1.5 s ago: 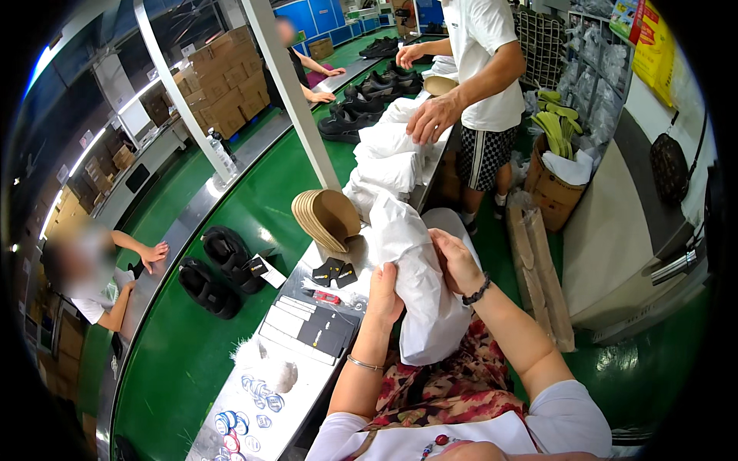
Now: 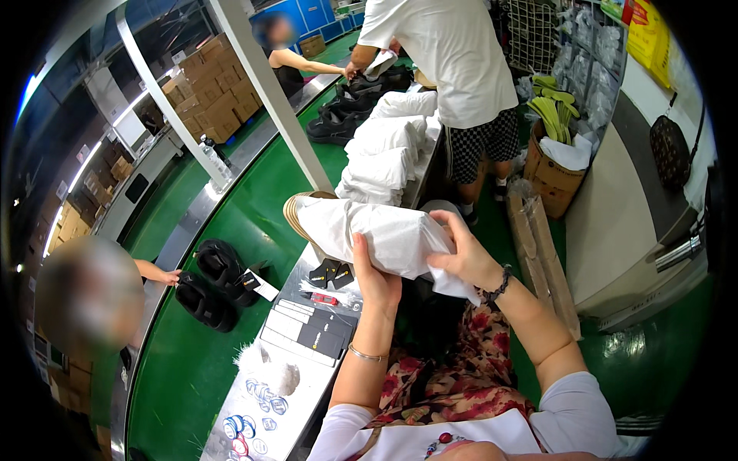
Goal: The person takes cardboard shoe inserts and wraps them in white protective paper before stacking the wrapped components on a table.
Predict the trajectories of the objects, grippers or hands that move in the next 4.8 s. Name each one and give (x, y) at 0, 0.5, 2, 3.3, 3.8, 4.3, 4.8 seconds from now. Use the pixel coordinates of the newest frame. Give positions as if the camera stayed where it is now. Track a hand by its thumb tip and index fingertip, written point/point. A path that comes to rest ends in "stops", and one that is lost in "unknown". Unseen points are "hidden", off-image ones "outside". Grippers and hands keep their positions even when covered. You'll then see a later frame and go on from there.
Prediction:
shoe insert wrapped in white paper: (381, 236) (367, 237) (370, 247) (427, 251) (408, 148) (380, 164) (387, 164)
left hand: (355, 235)/(375, 217) (344, 245)/(368, 221) (371, 268)/(390, 237) (375, 213)/(394, 216) (353, 160)/(346, 164) (359, 162)/(344, 169) (382, 170)/(352, 161)
right hand: (428, 258)/(432, 214) (429, 252)/(425, 243) (446, 260)/(422, 252) (446, 274)/(467, 234) (430, 157)/(447, 139) (383, 173)/(407, 149) (395, 173)/(424, 147)

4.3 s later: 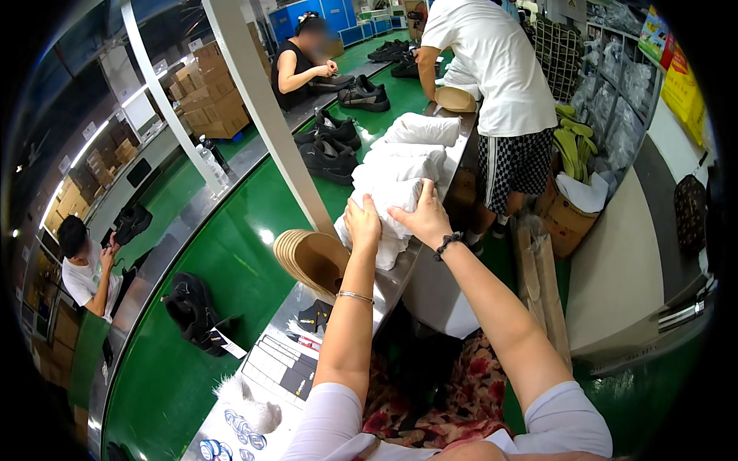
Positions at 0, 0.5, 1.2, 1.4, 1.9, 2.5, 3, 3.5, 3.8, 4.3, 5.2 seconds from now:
brown cardboard shoe insert: hidden hidden (330, 257) (330, 257) (334, 258) (442, 305) (430, 327) (433, 330) (423, 335) (427, 334) (421, 270)
white wrapping paper sheet: (438, 294) (438, 294) (438, 294) (438, 294) (438, 294) (438, 294) (438, 294) (438, 294) (450, 259) (456, 258) (483, 319)
left hand: (365, 193)/(348, 197) (392, 212)/(357, 196) (309, 234)/(311, 221) (310, 237)/(312, 223) (310, 232)/(313, 219) (314, 233)/(305, 224) (395, 289)/(422, 286) (413, 326)/(421, 331) (406, 332)/(414, 338) (407, 332)/(415, 338) (426, 307)/(431, 300)
right hand: (392, 212)/(423, 185) (406, 214)/(442, 184) (326, 249)/(326, 251) (313, 227)/(308, 238) (331, 239)/(329, 245) (464, 267)/(462, 283) (462, 283)/(457, 294) (458, 275)/(455, 277) (429, 278)/(433, 263) (442, 283)/(441, 272) (467, 322)/(459, 307)

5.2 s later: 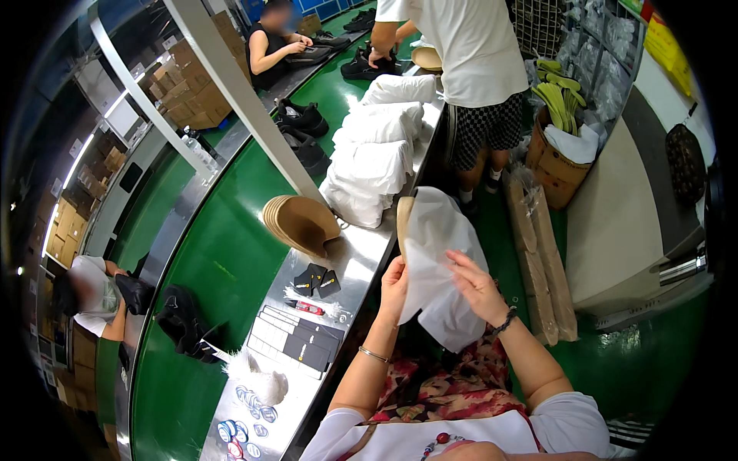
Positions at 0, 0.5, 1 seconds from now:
white wrapping paper sheet: (441, 271) (397, 386) (324, 442)
left hand: (415, 267)/(419, 260) (414, 288)/(417, 277) (409, 306)/(414, 296)
right hand: (455, 279)/(446, 265) (411, 268)/(423, 226) (396, 289)/(410, 219)

